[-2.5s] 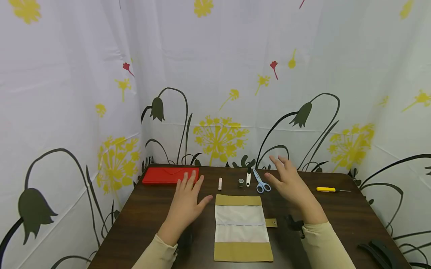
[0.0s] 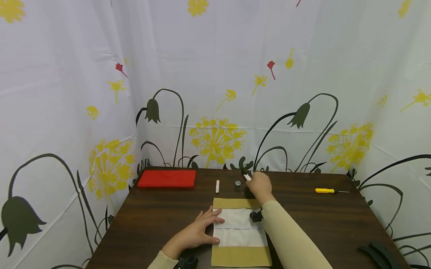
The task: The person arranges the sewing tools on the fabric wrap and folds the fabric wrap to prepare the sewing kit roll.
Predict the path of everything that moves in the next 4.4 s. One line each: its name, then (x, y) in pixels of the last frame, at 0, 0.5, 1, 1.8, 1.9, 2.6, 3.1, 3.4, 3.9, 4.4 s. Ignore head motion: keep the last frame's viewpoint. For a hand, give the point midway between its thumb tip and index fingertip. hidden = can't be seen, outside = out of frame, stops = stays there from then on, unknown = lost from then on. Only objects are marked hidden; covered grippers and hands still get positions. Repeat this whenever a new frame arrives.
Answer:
white thread snips with black tip: (247, 176) (250, 173) (251, 177) (226, 198) (226, 200) (229, 201) (229, 203) (227, 207) (223, 211) (221, 217)
left hand: (214, 230) (213, 229) (211, 224) (211, 223) stops
right hand: (242, 184) (246, 175) (249, 176) (224, 189) (224, 191) (227, 191) (226, 192) (222, 194) (218, 197) (214, 204)

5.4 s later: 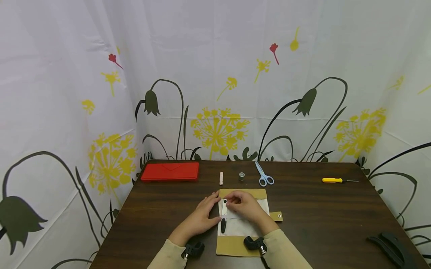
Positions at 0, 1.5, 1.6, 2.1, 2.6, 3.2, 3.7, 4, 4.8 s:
green thread spool: (242, 176) (242, 176) (242, 176) (242, 176) (242, 177) (241, 179) (240, 178) (240, 180) (238, 196)
right hand: (217, 200) (220, 194) (223, 189) (235, 174) (234, 174) (231, 177) (230, 177) (232, 179) (231, 195)

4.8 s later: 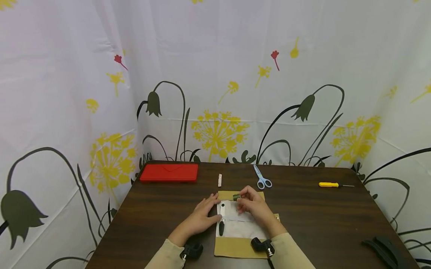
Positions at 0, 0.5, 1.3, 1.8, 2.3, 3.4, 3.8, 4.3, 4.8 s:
green thread spool: (237, 197) (237, 201) (232, 207) (233, 212) (233, 213) stops
left hand: (213, 207) (223, 216) stops
right hand: (229, 197) (227, 198) (224, 205) (225, 211) stops

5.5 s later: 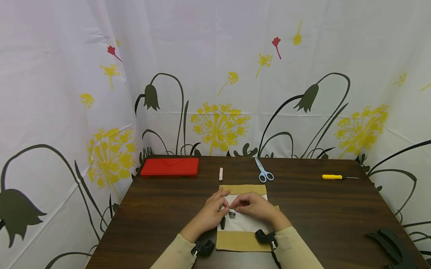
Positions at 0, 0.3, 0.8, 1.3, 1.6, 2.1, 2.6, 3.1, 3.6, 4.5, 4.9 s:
small pink-white stick: (221, 173) (221, 173) (221, 173) (221, 173) (221, 173) (221, 173) (221, 173) (221, 174) (220, 180) (226, 176) (233, 181)
right hand: (224, 207) (223, 211) (223, 210) (225, 202) (225, 197) (221, 179) (215, 166) (212, 172) (217, 176) (222, 173) (230, 178)

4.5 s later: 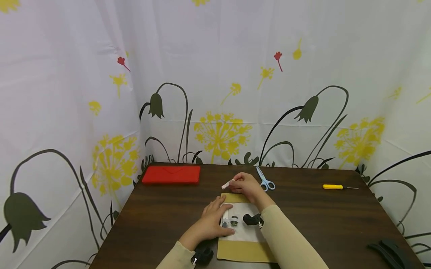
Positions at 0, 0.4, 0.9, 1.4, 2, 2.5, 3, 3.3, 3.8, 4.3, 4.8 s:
small pink-white stick: (228, 184) (235, 188) (238, 203) (239, 204) (242, 206) (242, 206) (243, 210) stops
right hand: (223, 180) (232, 185) (236, 198) (236, 201) (239, 199) (235, 202) (236, 205) (236, 206) (234, 206) (232, 209) (231, 209)

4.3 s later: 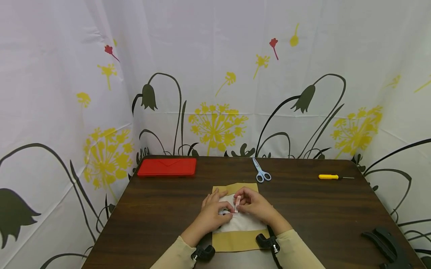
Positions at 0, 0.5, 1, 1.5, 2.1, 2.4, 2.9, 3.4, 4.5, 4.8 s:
small pink-white stick: (237, 204) (237, 203) (237, 203) (237, 204) (236, 210) (236, 211) (236, 215) (232, 211) stops
left hand: (224, 213) (226, 213) (225, 212) (225, 212) (225, 211) (225, 212) (225, 212) (224, 210) (207, 205) (207, 206)
right hand: (228, 201) (227, 201) (227, 202) (226, 200) (226, 203) (226, 203) (224, 203) (233, 193) (264, 175) (260, 179)

